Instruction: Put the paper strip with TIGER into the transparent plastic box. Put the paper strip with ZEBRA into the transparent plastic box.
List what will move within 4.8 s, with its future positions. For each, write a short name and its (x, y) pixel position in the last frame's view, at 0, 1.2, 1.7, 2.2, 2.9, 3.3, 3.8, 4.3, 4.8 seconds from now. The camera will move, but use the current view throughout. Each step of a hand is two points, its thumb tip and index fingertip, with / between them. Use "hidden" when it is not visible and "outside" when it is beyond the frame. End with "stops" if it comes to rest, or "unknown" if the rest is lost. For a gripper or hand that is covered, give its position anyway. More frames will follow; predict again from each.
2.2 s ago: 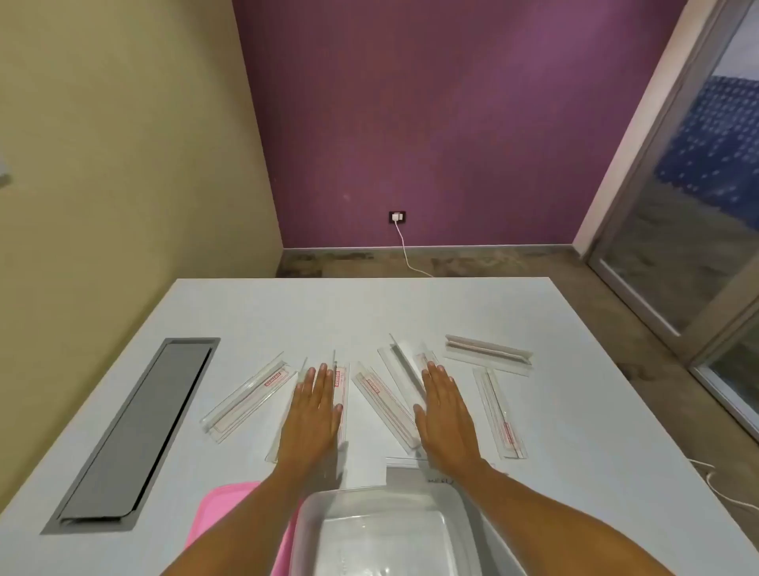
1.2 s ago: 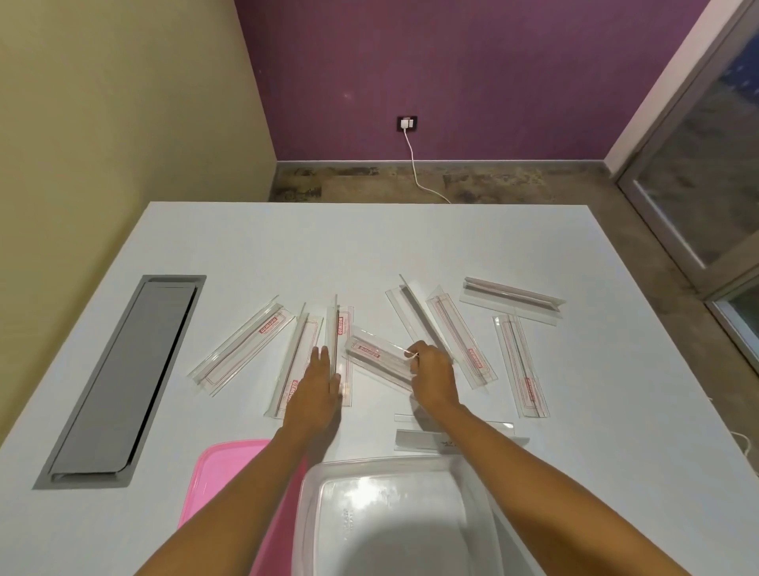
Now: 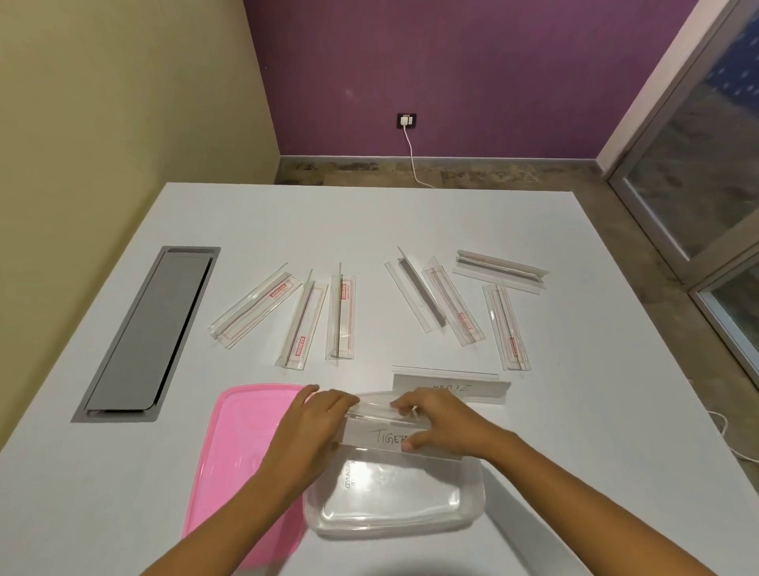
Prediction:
TIGER paper strip in clear holder: (391, 432) (396, 438) (397, 438) (398, 448) (398, 448) (398, 448) hidden hidden hidden
ZEBRA paper strip in clear holder: (452, 386) (443, 380) (447, 371) (458, 337) (402, 403) (399, 426) (393, 430) (391, 438) (397, 438)
left hand: (331, 454)/(354, 409) (327, 498)/(345, 469) (333, 471)/(347, 446) (419, 399)/(404, 371) (359, 436)/(369, 377) (343, 435)/(366, 393) (339, 431)/(363, 397) (340, 437)/(358, 419) (351, 433)/(360, 439)
right hand: (402, 447)/(393, 404) (466, 374)/(453, 359) (480, 380)/(473, 375) (451, 368)/(451, 353) (440, 392)/(450, 355) (444, 425)/(432, 390) (440, 438)/(431, 405) (445, 454)/(433, 420) (491, 350)/(497, 335)

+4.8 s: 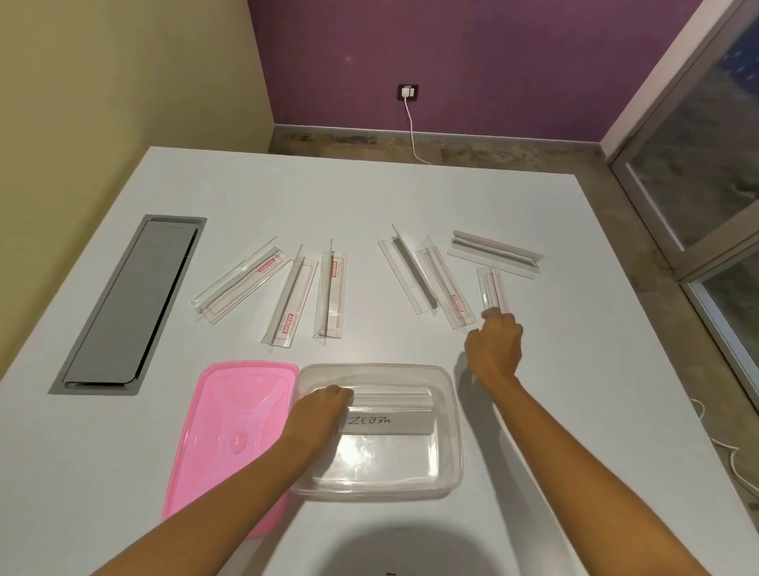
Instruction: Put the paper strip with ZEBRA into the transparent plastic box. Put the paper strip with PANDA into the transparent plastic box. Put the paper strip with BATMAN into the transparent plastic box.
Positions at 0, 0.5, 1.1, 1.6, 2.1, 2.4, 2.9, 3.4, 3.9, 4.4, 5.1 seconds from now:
PANDA paper strip in clear holder: (495, 299) (495, 305) (456, 314) (374, 428) (378, 416) (377, 416) (384, 415) (385, 413) (384, 418) (384, 418) hidden
BATMAN paper strip in clear holder: (446, 285) (446, 285) (446, 285) (446, 285) (446, 285) (446, 285) (438, 276) (442, 279) (448, 295) (382, 396) (372, 416)
left hand: (336, 413)/(345, 419) (335, 413)/(347, 401) (371, 402)/(372, 351) (329, 440)/(353, 376) (339, 414)/(350, 398) (346, 403)/(356, 390) (354, 406)/(357, 386) (360, 404)/(364, 382) (379, 369)/(381, 335) (340, 406)/(352, 343) (322, 444)/(326, 404)
right hand: (482, 334)/(489, 319) (506, 337)/(521, 325) (468, 355)/(476, 339) (397, 425)/(393, 389) (410, 406)/(402, 386) (416, 405)/(403, 390) (455, 315)/(455, 299) (471, 307)/(470, 292) (460, 311)/(467, 318) (420, 401)/(413, 370) (420, 396)/(403, 376)

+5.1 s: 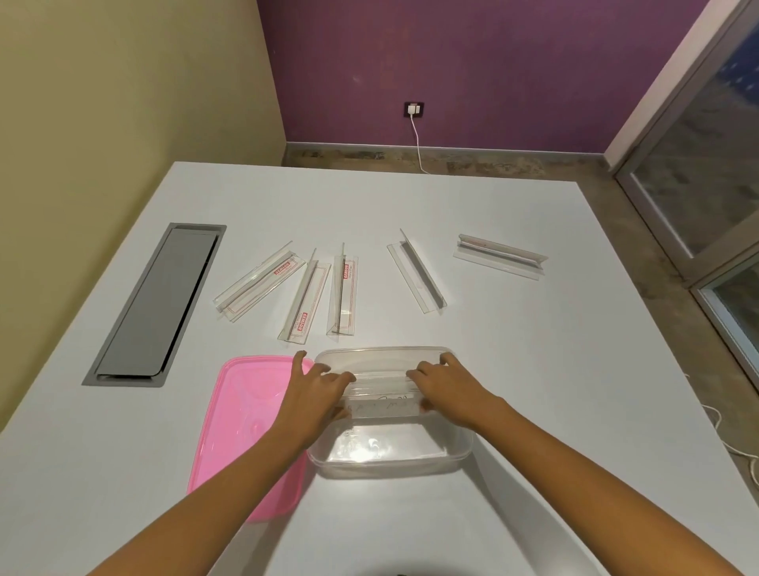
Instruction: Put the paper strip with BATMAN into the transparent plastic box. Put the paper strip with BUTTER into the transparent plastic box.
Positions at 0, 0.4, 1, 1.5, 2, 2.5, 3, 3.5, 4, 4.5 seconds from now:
BUTTER paper strip in clear holder: (417, 272) (417, 272) (415, 270) (416, 267) (428, 275) (397, 286) (362, 323) (379, 352) (388, 390) (387, 395)
left hand: (336, 431)/(340, 393) (337, 396)/(347, 377) (338, 414)/(353, 386) (348, 413)/(357, 385) (365, 390)/(370, 360) (381, 287)/(371, 288) (370, 326)/(367, 328) (363, 346)/(347, 324) (329, 397)/(338, 371) (322, 392)/(341, 371)
right hand: (429, 387)/(413, 368) (424, 390)/(410, 373) (441, 299)/(438, 291) (447, 296)/(447, 296) (455, 302)/(455, 308) (433, 332)/(435, 336) (404, 384)/(407, 354) (409, 398)/(403, 361) (437, 384)/(426, 356) (422, 397)/(416, 369)

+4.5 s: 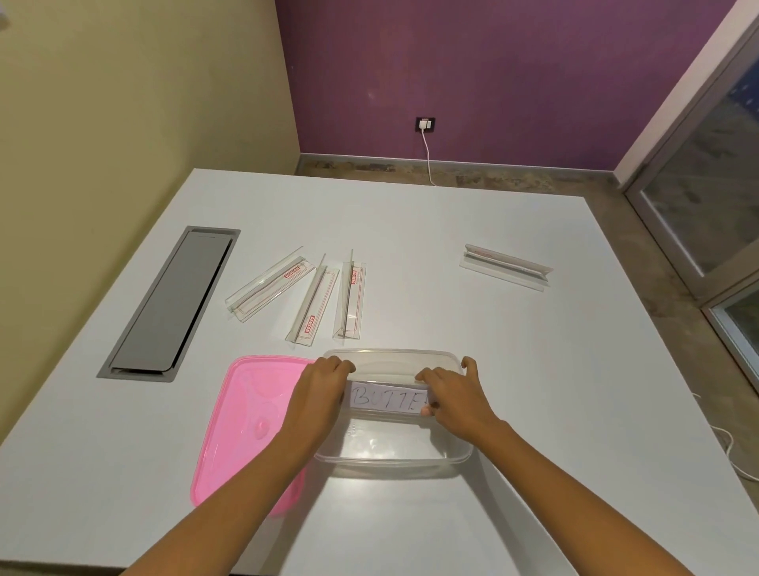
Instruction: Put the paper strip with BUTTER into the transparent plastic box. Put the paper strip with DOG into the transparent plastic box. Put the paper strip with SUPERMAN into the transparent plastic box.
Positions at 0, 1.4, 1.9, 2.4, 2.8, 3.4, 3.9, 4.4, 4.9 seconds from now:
BUTTER paper strip in clear holder: (389, 397) (407, 391) (408, 390) (398, 397) (398, 397) (398, 397) (398, 397) (389, 399) (378, 391)
DOG paper strip in clear holder: (506, 266) (502, 264) (497, 300) (448, 321) (408, 354) (387, 424) (387, 446) stops
left hand: (326, 392)/(346, 372) (383, 393)/(383, 366) (392, 392)/(391, 362) (416, 326)/(412, 332) (374, 354)/(342, 338) (347, 431)/(353, 387) (340, 436)/(359, 424) (349, 390)/(349, 398) (301, 325)/(292, 325)
right hand: (424, 401)/(419, 374) (509, 272)/(511, 261) (519, 306)/(517, 304) (472, 321)/(463, 307) (420, 387)/(424, 333) (419, 436)/(416, 402) (426, 451)/(417, 426) (414, 413)/(405, 404) (414, 383)/(402, 387)

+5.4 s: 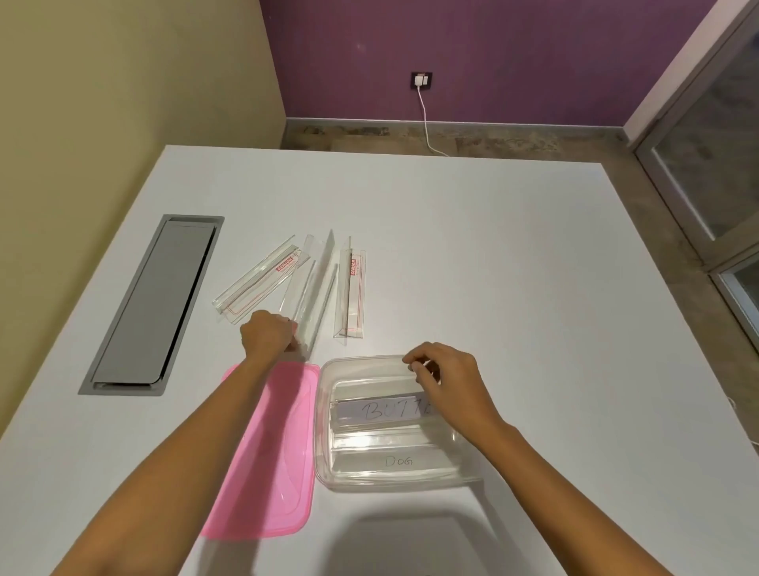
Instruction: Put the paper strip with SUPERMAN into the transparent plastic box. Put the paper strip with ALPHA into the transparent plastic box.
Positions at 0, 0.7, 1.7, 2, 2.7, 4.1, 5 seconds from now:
SUPERMAN paper strip in clear holder: (308, 295) (384, 351) (380, 366) (394, 437) (396, 460) stops
ALPHA paper strip in clear holder: (350, 292) (350, 292) (350, 292) (350, 292) (350, 292) (370, 281) (408, 375)
left hand: (280, 326)/(291, 334) (343, 375)/(356, 387) (381, 377)/(337, 339) (359, 434)/(365, 391) (361, 442)/(373, 429) (358, 321)/(366, 317) (348, 352)/(326, 311)
right hand: (418, 363)/(406, 362) (420, 350)/(396, 324) (404, 417)/(409, 357) (434, 459)/(416, 407) (435, 458)/(413, 423) (421, 336)/(414, 328) (409, 426)/(419, 359)

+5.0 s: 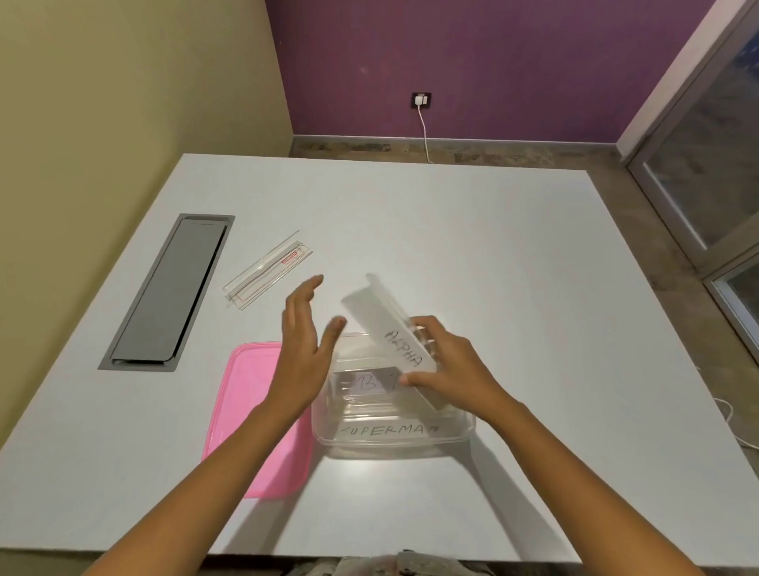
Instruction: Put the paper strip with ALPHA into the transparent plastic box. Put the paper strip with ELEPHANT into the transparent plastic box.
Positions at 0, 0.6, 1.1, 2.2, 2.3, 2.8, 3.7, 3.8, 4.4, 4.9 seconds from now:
ALPHA paper strip in clear holder: (397, 341) (392, 421) (390, 429) stops
ELEPHANT paper strip in clear holder: (268, 271) (268, 271) (268, 271) (270, 268) (268, 267) (264, 272) (379, 349) (385, 358) (378, 324) (390, 386)
left hand: (343, 311)/(325, 279) (370, 425)/(378, 395) (367, 412)/(377, 399) (223, 297)/(227, 286) (222, 296)/(226, 287) (234, 298)/(240, 306) (326, 381)/(341, 383) (342, 368)/(352, 381) (391, 351)/(394, 332) (362, 401)/(354, 342)
right hand: (398, 383)/(407, 326) (418, 430)/(388, 391) (412, 421)/(392, 399) (412, 365)/(394, 356) (412, 366)/(394, 357) (413, 365)/(394, 356) (420, 338)/(394, 303) (422, 339)/(399, 315) (388, 329)/(399, 298) (428, 415)/(408, 368)

